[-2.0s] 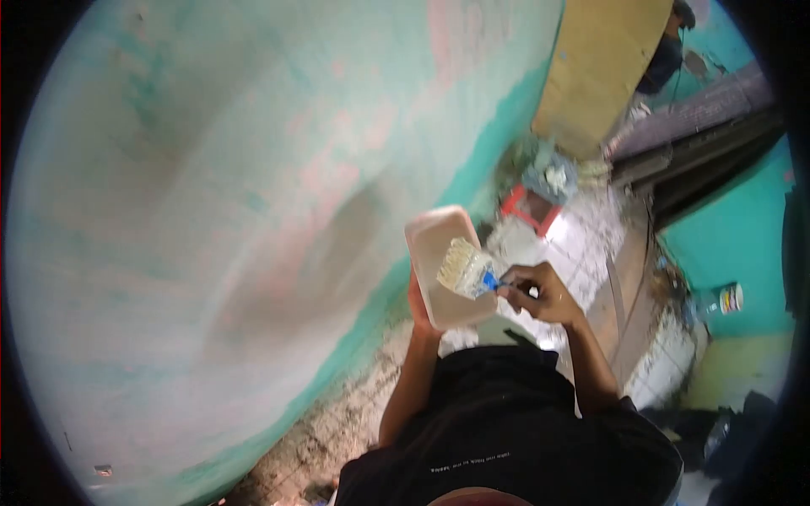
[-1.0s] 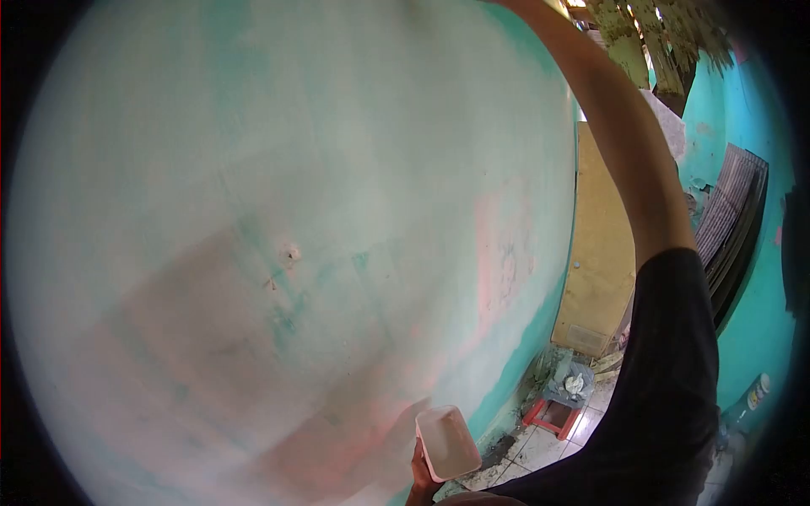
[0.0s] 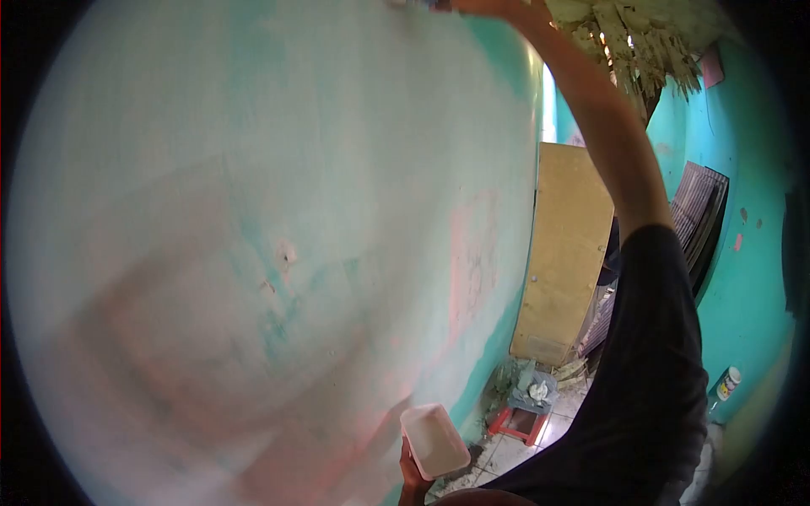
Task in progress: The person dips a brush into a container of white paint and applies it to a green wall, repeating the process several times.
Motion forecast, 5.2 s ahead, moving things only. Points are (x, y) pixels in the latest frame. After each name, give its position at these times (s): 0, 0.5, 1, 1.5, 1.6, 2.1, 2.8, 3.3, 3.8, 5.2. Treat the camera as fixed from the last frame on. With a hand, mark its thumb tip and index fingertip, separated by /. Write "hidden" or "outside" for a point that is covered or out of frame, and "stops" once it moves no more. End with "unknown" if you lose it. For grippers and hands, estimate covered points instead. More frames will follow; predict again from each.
pink rectangular paint container: (434, 440) (432, 446) (425, 474) (423, 481) (424, 483) (416, 473) (410, 479) (397, 499) outside (440, 471)
paintbrush with blue handle: (424, 4) (428, 84) (427, 281) (453, 99) (434, 159) (438, 214) (426, 371) (436, 450) (427, 442) (486, 421)
left hand: (403, 436)/(426, 425) (400, 441)/(423, 431) (392, 471)/(415, 462) (392, 476)/(417, 466) (390, 477)/(414, 466) (385, 469)/(406, 459) (384, 479)/(403, 463) (374, 499)/(393, 483) outside (427, 468)/(450, 459)
right hand: (435, 7)/(437, 2) (448, 90)/(435, 81) (443, 295)/(428, 282) (448, 122)/(447, 113) (446, 167)/(446, 159) (456, 222)/(452, 217) (440, 378)/(428, 372) (442, 453)/(433, 448) (434, 447)/(435, 446) (503, 427)/(501, 428)

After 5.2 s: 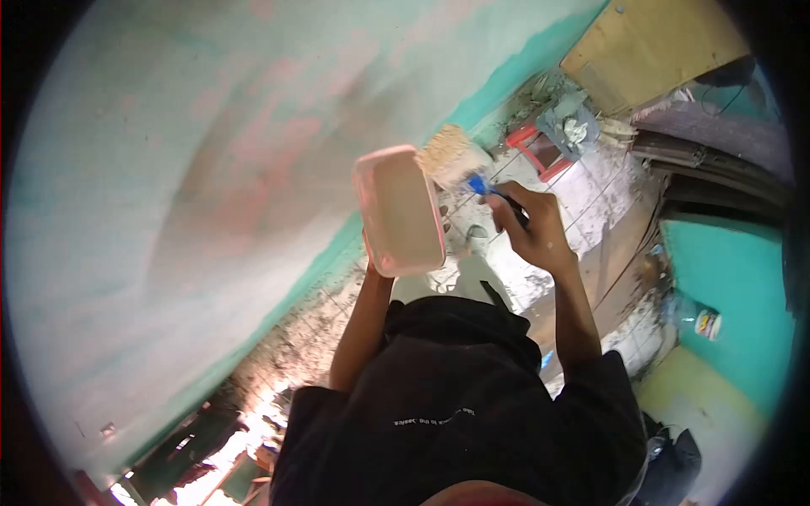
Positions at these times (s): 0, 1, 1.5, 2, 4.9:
pink rectangular paint container: (399, 211) (535, 188) (519, 182) (478, 173) (349, 226)
paintbrush with blue handle: (470, 176) (568, 213) (572, 199) (576, 118) hidden
left hand: (381, 205)/(419, 194) (497, 165)/(525, 159) (481, 171)/(506, 156) (439, 165)/(473, 148) (311, 226)/(335, 205)
right hand: (493, 201)/(490, 199) (588, 219)/(588, 214) (590, 208)/(582, 224) (602, 133)/(577, 143) unknown

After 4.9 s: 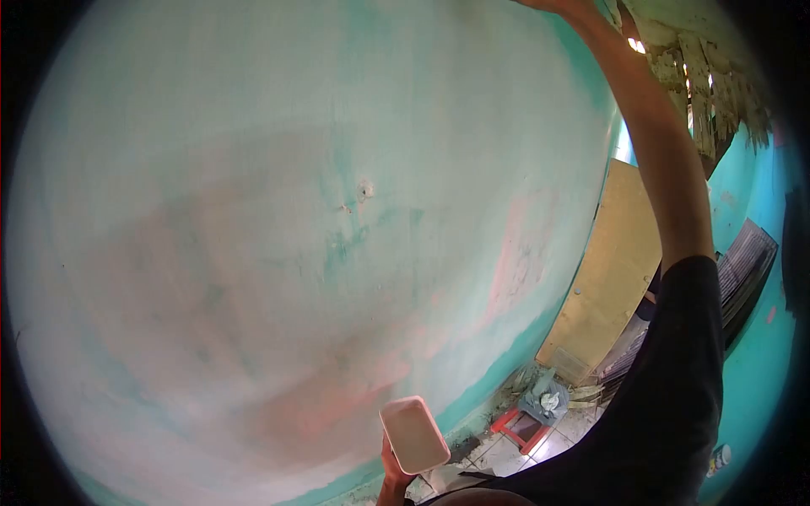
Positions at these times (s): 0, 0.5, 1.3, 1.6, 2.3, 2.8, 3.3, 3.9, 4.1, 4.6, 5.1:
pink rectangular paint container: (414, 435) (413, 431) (414, 435) (418, 443) (414, 456) (418, 459) (410, 485) (381, 480) (369, 477) (399, 494) (435, 494)
paintbrush with blue handle: hidden (467, 20) (457, 202) (493, 141) (445, 22) (452, 182) (449, 310) (447, 148) (424, 356) (413, 490) (448, 500)
left hand: (385, 431)/(407, 420) (388, 427)/(406, 418) (384, 431)/(408, 421) (388, 438)/(412, 429) (391, 452)/(407, 442) (392, 458)/(410, 446) (382, 484)/(402, 475) (352, 470)/(376, 460) (341, 469)/(363, 458) (367, 480)/(396, 474) (406, 480)/(434, 476)
right hand: outside (488, 33)/(482, 23) (477, 217)/(463, 199) (513, 167)/(507, 141) (468, 49)/(454, 31) (476, 24)/(461, 10) (467, 290)/(455, 276) (461, 173)/(452, 155) (441, 362)/(431, 348) (437, 499)/(423, 486) (474, 504)/(462, 495)

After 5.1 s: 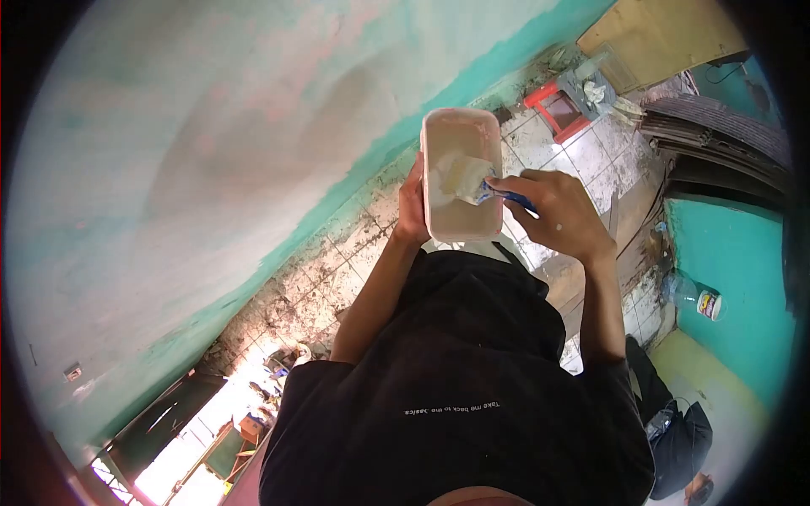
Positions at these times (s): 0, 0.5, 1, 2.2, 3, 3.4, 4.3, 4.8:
pink rectangular paint container: (462, 175) (464, 124) (409, 137) (382, 112) (387, 120) (377, 130) (390, 131) (398, 132)
paintbrush with blue handle: (482, 187) (534, 104) hidden hidden hidden hidden hidden outside
left hand: (420, 150)/(460, 145) (433, 123)/(449, 100) (368, 133)/(400, 112) (346, 113)/(371, 93) (347, 119)/(378, 101) (344, 133)/(368, 111) unknown
right hand: (521, 202)/(503, 183) (559, 129)/(545, 102) unknown

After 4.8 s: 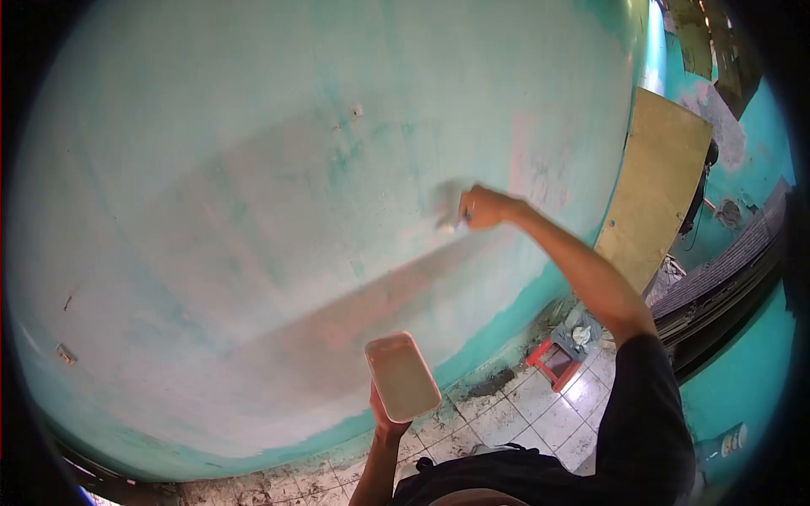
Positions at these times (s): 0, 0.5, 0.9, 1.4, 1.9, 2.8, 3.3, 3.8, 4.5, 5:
pink rectangular paint container: (402, 377) (391, 379) (383, 380) (381, 372) (378, 380) (391, 395) (404, 384) (396, 390) (401, 414) (434, 401)
paintbrush with blue handle: (456, 223) (453, 213) (451, 204) (423, 118) (460, 137) (432, 128) (446, 248) (426, 100) (413, 424) (443, 407)

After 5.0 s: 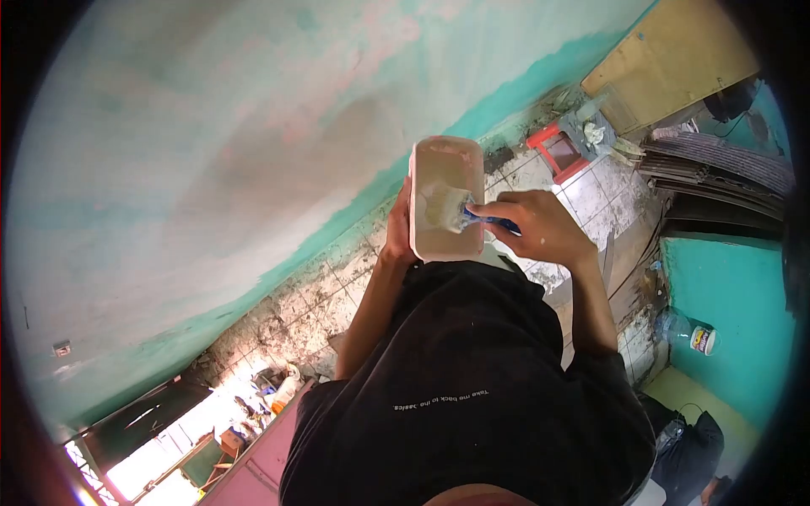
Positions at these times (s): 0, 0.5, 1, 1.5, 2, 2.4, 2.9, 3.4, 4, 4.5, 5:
pink rectangular paint container: (447, 199) (465, 171) (433, 162) (391, 167) (380, 165) (384, 153) (377, 154) (392, 157) (395, 152) (393, 153) (409, 135)
paintbrush with blue handle: (464, 213) (521, 175) (492, 89) outside hidden hidden outside hidden hidden outside (454, 70)
left hand: (408, 178)/(446, 169) (480, 181)/(461, 148) (409, 159)/(425, 143) (360, 161)/(384, 148) (344, 155)/(370, 142) (349, 143)/(376, 130) (339, 146)/(369, 132) (359, 146)/(386, 136) (362, 147)/(388, 134) (364, 146)/(394, 132) (380, 133)/(407, 115)
right hand: (495, 227)/(476, 209) (536, 202)/(537, 165) (517, 105)/(502, 73) outside unknown

